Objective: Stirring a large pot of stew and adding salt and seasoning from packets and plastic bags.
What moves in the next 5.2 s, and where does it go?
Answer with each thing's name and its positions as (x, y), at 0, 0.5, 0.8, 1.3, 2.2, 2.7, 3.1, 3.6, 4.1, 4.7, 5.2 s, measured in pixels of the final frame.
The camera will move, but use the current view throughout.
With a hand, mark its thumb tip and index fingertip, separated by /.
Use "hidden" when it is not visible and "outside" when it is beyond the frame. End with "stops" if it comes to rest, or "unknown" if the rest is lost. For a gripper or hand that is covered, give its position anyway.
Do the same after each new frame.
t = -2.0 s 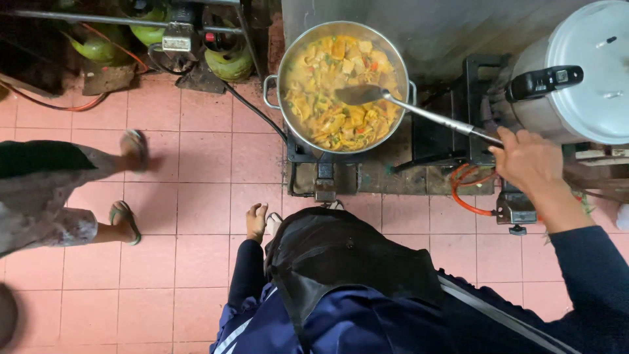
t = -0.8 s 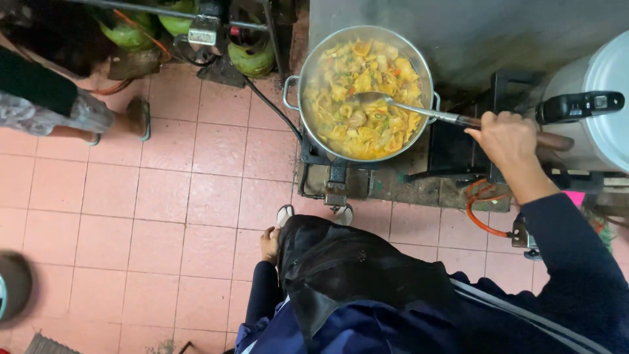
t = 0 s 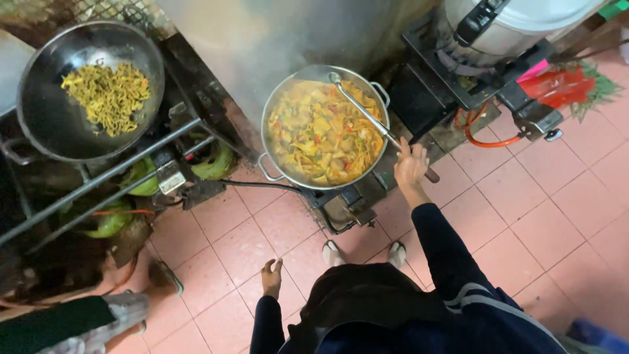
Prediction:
long metal spatula with wooden handle: (378, 126) (370, 119) (369, 101) stops
small clear and blue salt bag: hidden hidden hidden outside outside outside outside (489, 299) (394, 166) (352, 135) (362, 137)
left hand: (281, 258)/(275, 258) (305, 261)/(298, 257) (337, 246)/(330, 241) (447, 289)/(444, 274) outside outside outside (475, 310)/(468, 300) (358, 285)/(350, 278) (338, 329)/(332, 331) (333, 307)/(326, 307)
right hand: (398, 153)/(403, 136) (403, 158)/(406, 139) (434, 226)/(445, 215) outside outside outside outside (487, 312)/(480, 286) (385, 174)/(392, 157) (349, 141)/(360, 121) (357, 138)/(369, 127)

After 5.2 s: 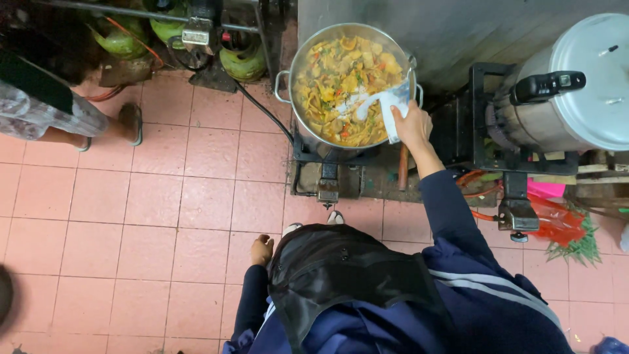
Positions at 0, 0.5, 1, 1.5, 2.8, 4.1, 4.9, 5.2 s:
small clear and blue salt bag: (395, 109) (397, 109) (422, 123) (491, 281) outside hidden hidden hidden
silver seasoning packet with red trim: outside outside outside outside outside (428, 306) (437, 145) (423, 151)
left hand: (274, 236)/(268, 234) (272, 239)/(266, 238) (293, 215)/(287, 204) (436, 276)/(450, 250) outside outside (244, 305)/(239, 300) (269, 270)/(267, 264)
right hand: (391, 106)/(406, 106) (397, 107)/(408, 110) (423, 120)/(428, 125) (466, 273)/(471, 270) outside outside (447, 197)/(460, 194) (436, 198)/(451, 196)

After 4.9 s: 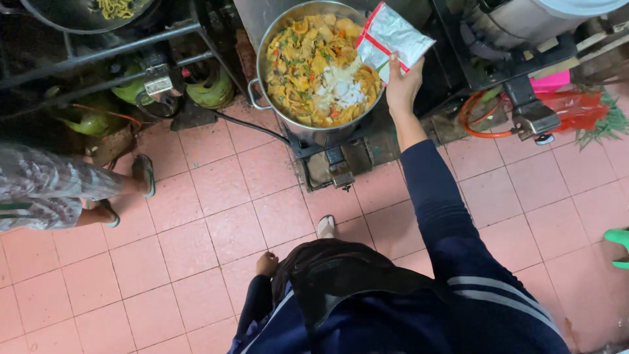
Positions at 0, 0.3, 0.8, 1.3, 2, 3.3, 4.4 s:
silver seasoning packet with red trim: (393, 41) (386, 53) (388, 41) (418, 85) (534, 329) outside outside
left hand: (280, 253)/(275, 252) (288, 214)/(285, 212) (286, 239)/(282, 236) (322, 199)/(318, 188) (526, 318)/(528, 319) outside outside
right hand: (391, 56)/(404, 49) (384, 63)/(399, 57) (384, 57)/(400, 54) (433, 101)/(418, 97) (527, 347)/(515, 337) outside outside

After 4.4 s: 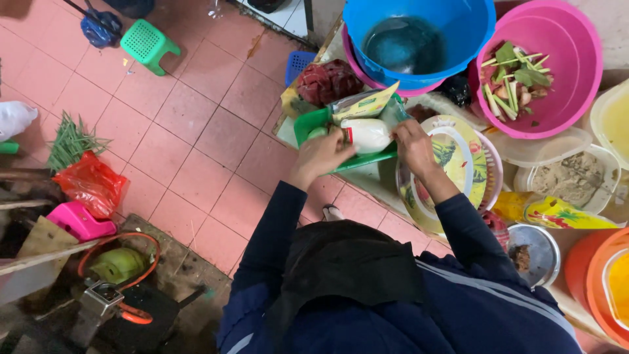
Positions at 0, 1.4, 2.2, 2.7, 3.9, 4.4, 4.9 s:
silver seasoning packet with red trim: (344, 137) hidden hidden hidden hidden hidden (337, 326)
yellow and green stock powder pouch: (368, 103) (251, 172) outside outside outside outside outside
plump plastic bag of white granules: (368, 135) hidden hidden hidden hidden hidden (339, 208)
left hand: (348, 146)/(342, 137) (226, 190)/(226, 193) outside outside outside outside outside
right hand: (397, 136)/(395, 132) (328, 140)/(301, 124) outside outside outside outside outside/(194, 343)

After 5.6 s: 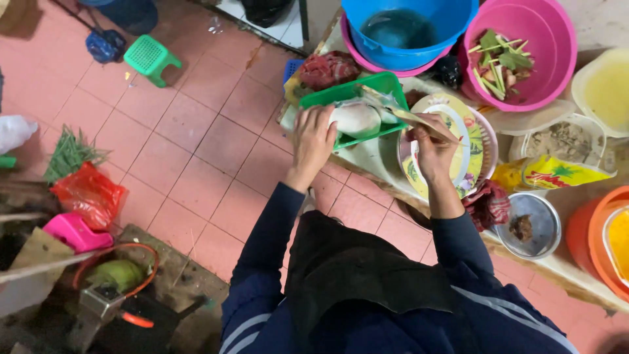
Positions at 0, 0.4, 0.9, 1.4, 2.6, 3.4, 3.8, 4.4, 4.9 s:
yellow and green stock powder pouch: (405, 114) (422, 122) (375, 117) (450, 44) stops
white and red Sasa seasoning packet: (346, 102) (366, 111) (290, 87) (213, 214) outside outside outside outside outside
left hand: (335, 124)/(331, 107) (348, 110)/(348, 108) (270, 109)/(270, 105) (184, 250)/(192, 250) outside outside outside outside outside
right hand: (414, 127)/(410, 121) (436, 123)/(434, 120) (398, 116)/(389, 107) (259, 187)/(248, 179) outside outside outside outside outside

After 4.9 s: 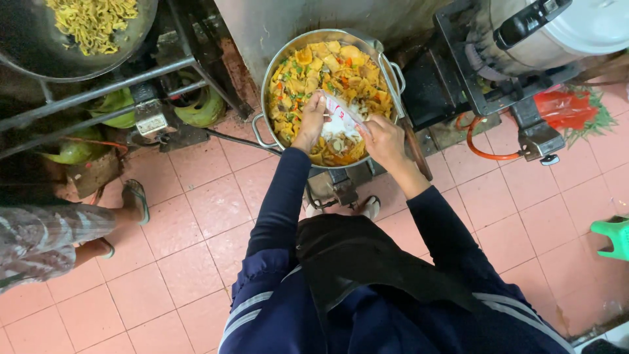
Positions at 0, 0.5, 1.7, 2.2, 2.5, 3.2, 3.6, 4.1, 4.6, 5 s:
white and red Sasa seasoning packet: (342, 114) (347, 124) (507, 276) outside outside outside outside outside hidden hidden
left hand: (323, 97)/(328, 94) (313, 141)/(312, 138) (374, 260)/(373, 255) (468, 297)/(464, 288) (505, 296)/(505, 285) (513, 334)/(513, 327) (508, 347)/(505, 339) outside outside outside
right hand: (361, 129)/(365, 126) (367, 131)/(372, 133) (498, 292)/(490, 284) outside outside outside outside outside outside outside

